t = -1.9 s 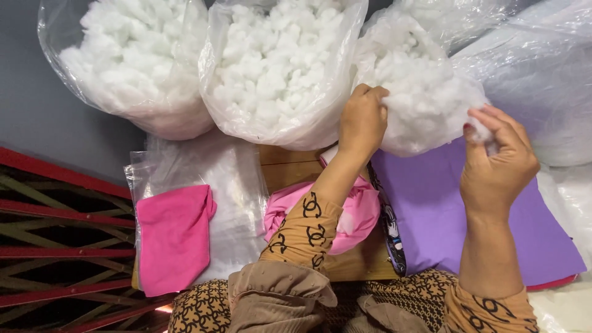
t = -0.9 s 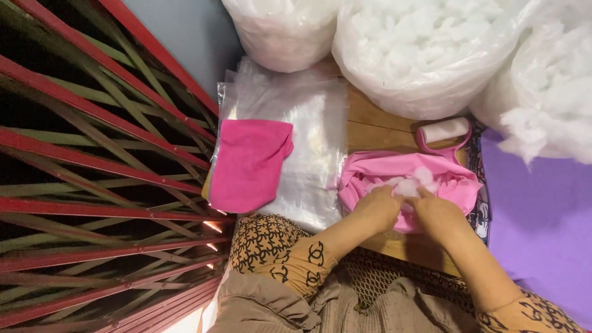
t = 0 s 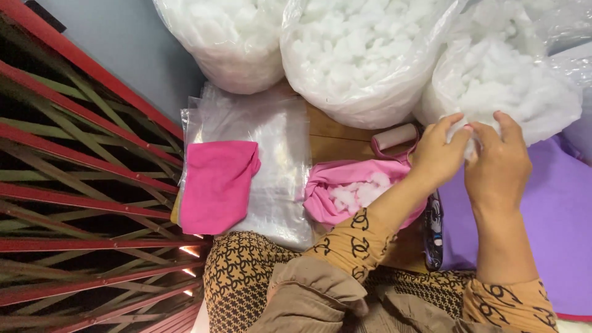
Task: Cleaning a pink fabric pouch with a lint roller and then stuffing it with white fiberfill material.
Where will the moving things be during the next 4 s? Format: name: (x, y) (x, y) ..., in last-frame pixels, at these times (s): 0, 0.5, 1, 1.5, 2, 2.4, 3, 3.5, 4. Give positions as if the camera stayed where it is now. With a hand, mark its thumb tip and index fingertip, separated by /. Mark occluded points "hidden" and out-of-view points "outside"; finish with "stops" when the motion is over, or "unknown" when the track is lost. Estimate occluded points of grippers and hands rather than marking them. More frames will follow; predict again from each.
white fiberfill clump: (466, 141) (410, 160) (381, 178) (376, 189) (361, 195) hidden hidden hidden hidden
white fiberfill clump: hidden hidden hidden hidden hidden hidden hidden (508, 113) (387, 175)
left hand: (466, 132)/(460, 116) (423, 175)/(413, 140) (354, 183)/(355, 182) (342, 194)/(346, 189) (335, 185)/(340, 184) (351, 212)/(348, 185) (375, 207)/(370, 170) (483, 109)/(490, 109) (366, 181)/(369, 174)
right hand: (472, 145)/(475, 125) (424, 177)/(415, 145) (408, 178)/(399, 160) (407, 188)/(398, 166) (384, 198)/(380, 192) (369, 211)/(368, 182) (425, 168)/(424, 155) (512, 127)/(513, 119) (392, 194)/(394, 151)

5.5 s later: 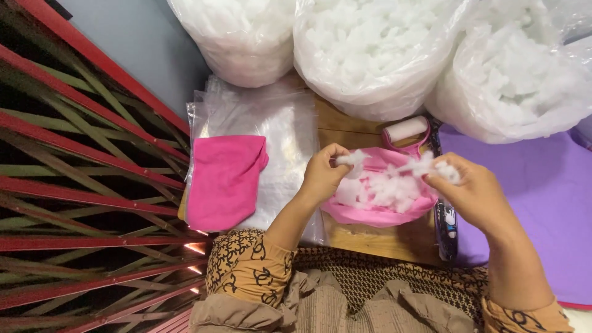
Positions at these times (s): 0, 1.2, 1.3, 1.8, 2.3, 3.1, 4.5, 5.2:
white fiberfill clump: (407, 172) (388, 182) (381, 185) (385, 179) (378, 190) hidden hidden hidden
large white fiberfill clump: hidden hidden hidden hidden hidden hidden (475, 125) (380, 178)
left hand: (350, 169)/(350, 162) (380, 190)/(386, 170) (374, 187)/(376, 179) (341, 168)/(342, 165) (369, 190)/(372, 167) (379, 195)/(375, 173) (503, 99)/(482, 82) (367, 181)/(365, 173)
right hand: (429, 181)/(430, 171) (393, 193)/(392, 171) (389, 190)/(388, 174) (431, 175)/(431, 160) (383, 197)/(382, 171) (389, 200)/(388, 172) (478, 148)/(471, 132) (410, 164)/(407, 150)

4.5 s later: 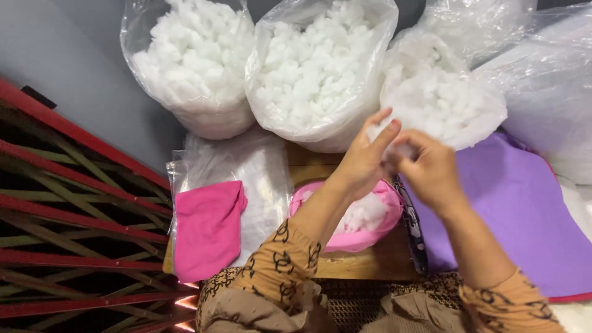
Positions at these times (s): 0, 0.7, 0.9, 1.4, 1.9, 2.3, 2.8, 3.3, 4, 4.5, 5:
large white fiberfill clump: (392, 143) (339, 199) (338, 207) (337, 208) (340, 202) (342, 201) (341, 199) (334, 200) (329, 203) (321, 200) (345, 205)
left hand: (397, 123)/(391, 110) (329, 204)/(325, 198) (328, 208)/(327, 200) (350, 216)/(340, 179) (339, 211)/(337, 189) (327, 209)/(333, 187) (323, 204)/(326, 184) (304, 191)/(306, 173) (326, 208)/(329, 178) (308, 192)/(308, 172) (344, 208)/(338, 187)
right hand: (402, 161)/(392, 149) (359, 183)/(356, 171) (344, 193)/(346, 176) (344, 197)/(343, 183) (353, 196)/(364, 162) (392, 178)/(389, 169) (380, 192)/(382, 186) (393, 185)/(394, 169) (349, 199)/(345, 187) (377, 202)/(368, 189) (369, 198)/(370, 199)

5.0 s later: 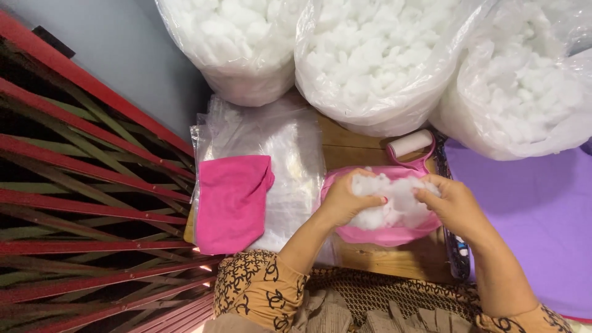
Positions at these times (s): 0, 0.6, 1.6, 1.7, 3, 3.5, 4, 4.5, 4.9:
large white fiberfill clump: (384, 199) (372, 193) (350, 180) (349, 178) (367, 188) (388, 197) (373, 192) (382, 198) (383, 193)
left hand: (386, 203)/(379, 178) (360, 173)/(359, 172) (350, 164)/(342, 165) (351, 164)/(343, 165) (372, 180)/(368, 175) (376, 194)/(374, 172) (371, 194)/(372, 170) (377, 206)/(381, 176) (364, 190)/(365, 169)
right hand: (413, 195)/(414, 196) (424, 188)/(419, 187) (399, 203)/(388, 183) (405, 193)/(397, 176) (392, 215)/(386, 196) (418, 181)/(423, 161) (394, 207)/(391, 191) (395, 199)/(395, 176) (443, 179)/(446, 176)

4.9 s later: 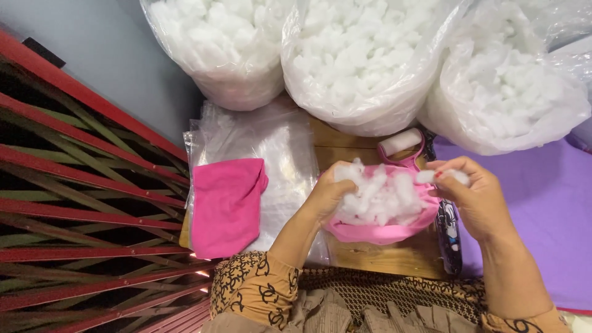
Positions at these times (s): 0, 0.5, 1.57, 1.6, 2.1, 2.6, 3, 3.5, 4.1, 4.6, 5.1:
large white fiberfill clump: (376, 192) (373, 194) (353, 186) (354, 187) (369, 193) (372, 193) (379, 193) (356, 196) (378, 192) (381, 193) (384, 189)
left hand: (358, 190)/(358, 170) (350, 183)/(348, 165) (349, 171)/(349, 161) (349, 171)/(349, 162) (359, 185)/(364, 168) (360, 200)/(370, 169) (350, 196)/(362, 171) (344, 188)/(348, 168) (356, 198)/(364, 167) (365, 195)/(365, 168) (339, 170)/(343, 165)
right hand: (433, 177)/(436, 173) (417, 192)/(417, 185) (363, 207)/(369, 184) (369, 205)/(372, 186) (390, 191)/(386, 166) (377, 201)/(377, 170) (421, 176)/(422, 175) (374, 227)/(367, 190) (415, 178)/(408, 163) (395, 187)/(392, 176) (427, 179)/(426, 169)

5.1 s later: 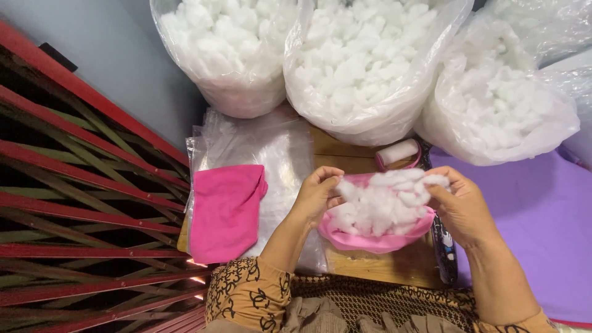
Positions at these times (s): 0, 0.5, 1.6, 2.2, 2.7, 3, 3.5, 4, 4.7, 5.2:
large white fiberfill clump: (384, 199) (376, 206) (394, 220) (394, 220) (394, 220) (394, 220) (394, 220) hidden hidden hidden
white fiberfill clump: hidden hidden hidden hidden hidden (500, 107) (543, 92) (403, 185) (369, 210) (372, 211)
left hand: (339, 180)/(343, 175) (354, 187)/(356, 184) (356, 224)/(358, 200) (332, 225)/(334, 211) (390, 219)/(389, 187) (475, 112)/(490, 90) (508, 82)/(507, 79) (379, 174)/(381, 170) (355, 207)/(356, 191) (358, 212)/(359, 193)
right hand: (425, 189)/(425, 180) (406, 201)/(401, 187) (374, 220)/(373, 195) (367, 219)/(364, 192) (426, 201)/(424, 168) (484, 138)/(503, 96) (563, 103)/(568, 91) (441, 179)/(442, 161) (389, 207)/(387, 195) (385, 201)/(381, 191)

